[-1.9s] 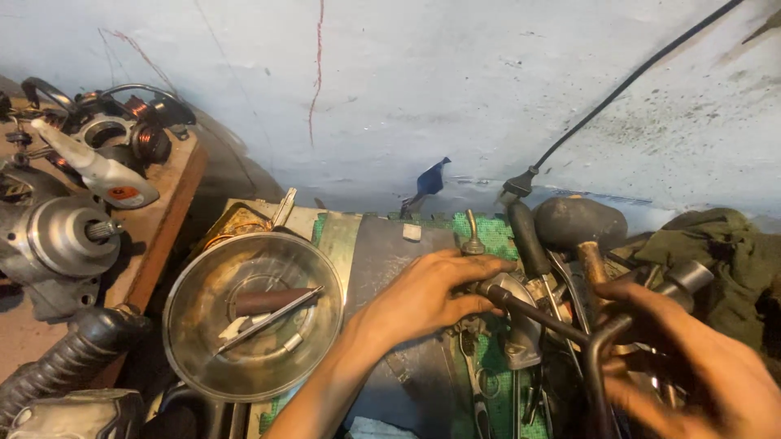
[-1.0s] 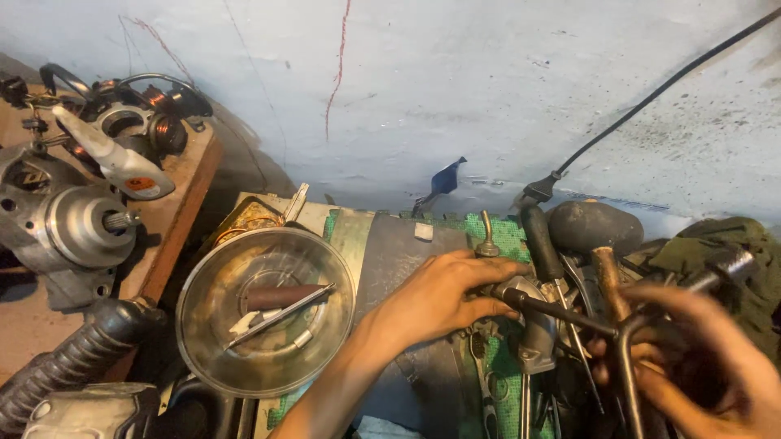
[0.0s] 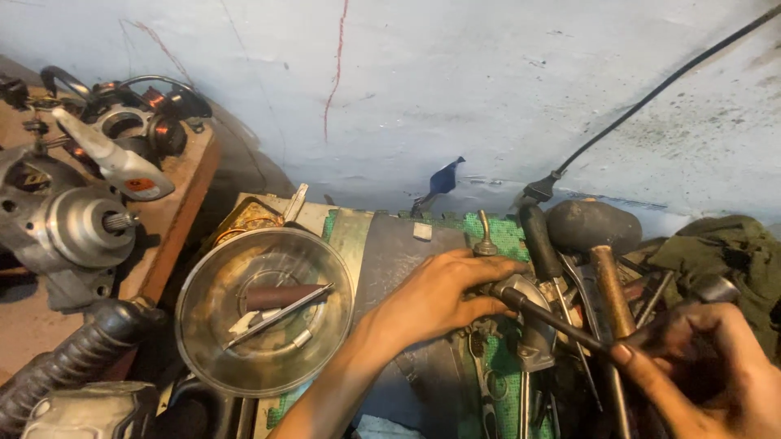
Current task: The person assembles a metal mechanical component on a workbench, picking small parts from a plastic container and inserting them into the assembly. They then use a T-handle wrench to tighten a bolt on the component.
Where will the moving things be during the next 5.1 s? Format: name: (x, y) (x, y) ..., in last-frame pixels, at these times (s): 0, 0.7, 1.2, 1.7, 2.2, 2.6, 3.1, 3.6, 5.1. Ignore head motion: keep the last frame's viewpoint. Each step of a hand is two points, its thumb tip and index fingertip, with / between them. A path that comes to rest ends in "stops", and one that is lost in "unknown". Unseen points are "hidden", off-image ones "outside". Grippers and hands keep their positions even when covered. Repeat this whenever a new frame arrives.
black three-way socket wrench: (620, 354) (612, 336) (632, 355) (624, 344) (621, 349) (619, 349) (623, 350) (621, 351) (612, 338)
right hand: (639, 356)/(688, 373) (612, 346)/(620, 344) (621, 366)/(623, 328) (629, 360)/(581, 309) (628, 372)/(570, 297) (582, 329)/(574, 336) (614, 347)/(569, 310) (560, 342)/(549, 317) (567, 335)/(559, 307)

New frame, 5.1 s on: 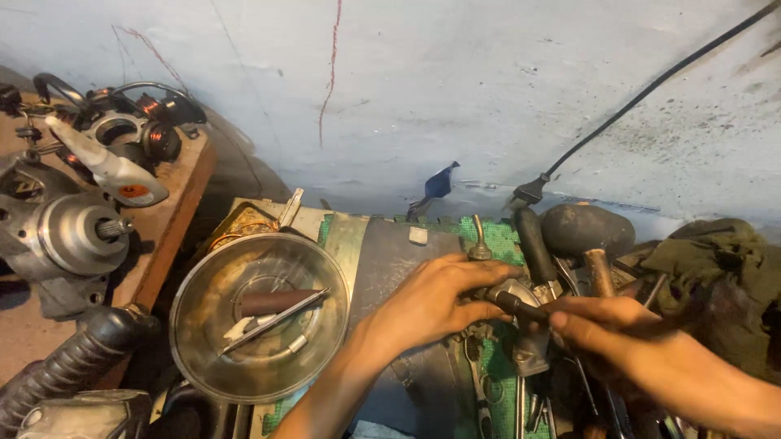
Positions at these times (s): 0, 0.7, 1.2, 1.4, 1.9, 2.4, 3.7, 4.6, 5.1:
black three-way socket wrench: (608, 340) (625, 339) (619, 342) (615, 342) (612, 351) (615, 350) (618, 351) stops
right hand: (564, 338)/(556, 309) (602, 344)/(540, 292) (615, 349)/(551, 302) (601, 364)/(559, 310) (608, 361)/(566, 302) (612, 343)/(552, 316) (616, 351)/(560, 319) (575, 347)/(562, 308) (608, 354)/(545, 308)

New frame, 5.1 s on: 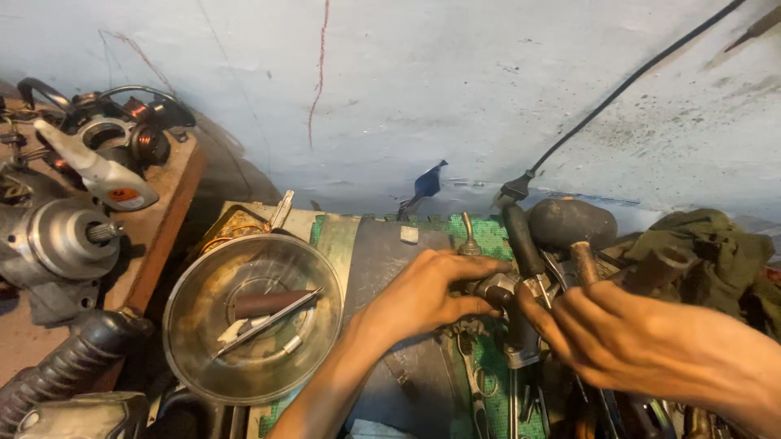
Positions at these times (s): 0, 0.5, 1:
right hand: (594, 338)/(532, 297) (574, 351)/(526, 307) (557, 331)/(547, 318)

